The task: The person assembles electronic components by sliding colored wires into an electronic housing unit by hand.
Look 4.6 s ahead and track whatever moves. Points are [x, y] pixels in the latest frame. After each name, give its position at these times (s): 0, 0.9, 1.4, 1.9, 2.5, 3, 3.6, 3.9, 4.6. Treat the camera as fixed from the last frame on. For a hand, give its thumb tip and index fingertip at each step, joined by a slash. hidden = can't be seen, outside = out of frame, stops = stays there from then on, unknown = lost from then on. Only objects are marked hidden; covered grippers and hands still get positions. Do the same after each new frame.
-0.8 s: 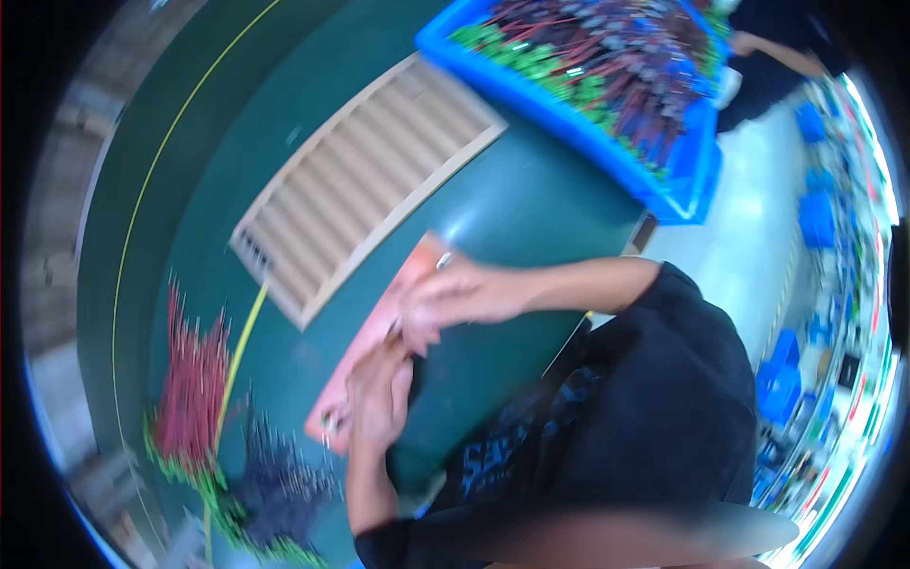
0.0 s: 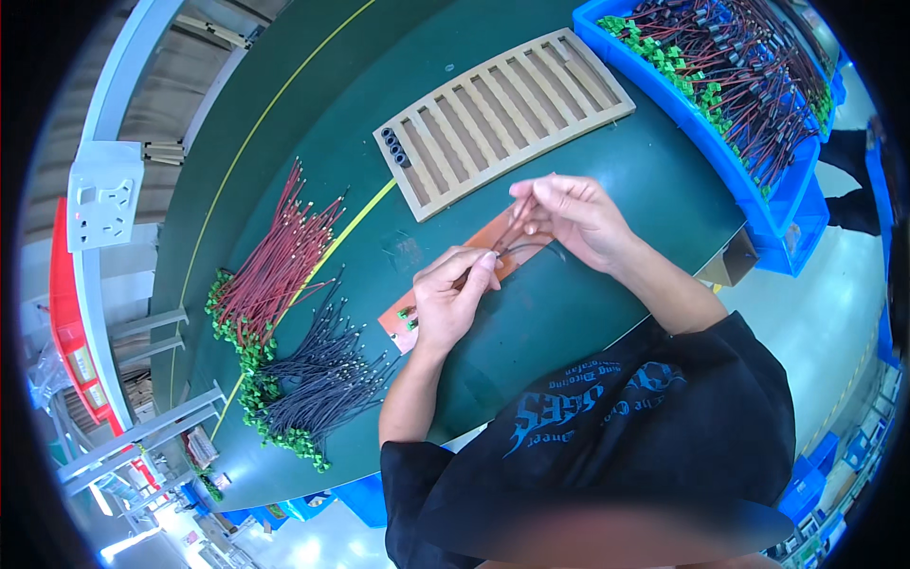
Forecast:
red and black wire pair with black housing and green connectors: [495, 252] [502, 248] [486, 259] [469, 275] [464, 294] [481, 256] [513, 237] [476, 266] [465, 272]
left hand: [487, 258]/[495, 260] [503, 254]/[508, 246] [495, 266]/[483, 249] [480, 282]/[469, 267] [476, 300]/[467, 287] [512, 252]/[507, 243] [522, 228]/[517, 232] [473, 240]/[480, 238] [469, 280]/[449, 253]
right hand: [540, 195]/[509, 189] [542, 187]/[520, 202] [529, 201]/[522, 205] [514, 225]/[509, 231] [511, 249]/[503, 253] [528, 218]/[514, 227] [546, 202]/[525, 210] [537, 211]/[517, 215] [491, 252]/[474, 257]

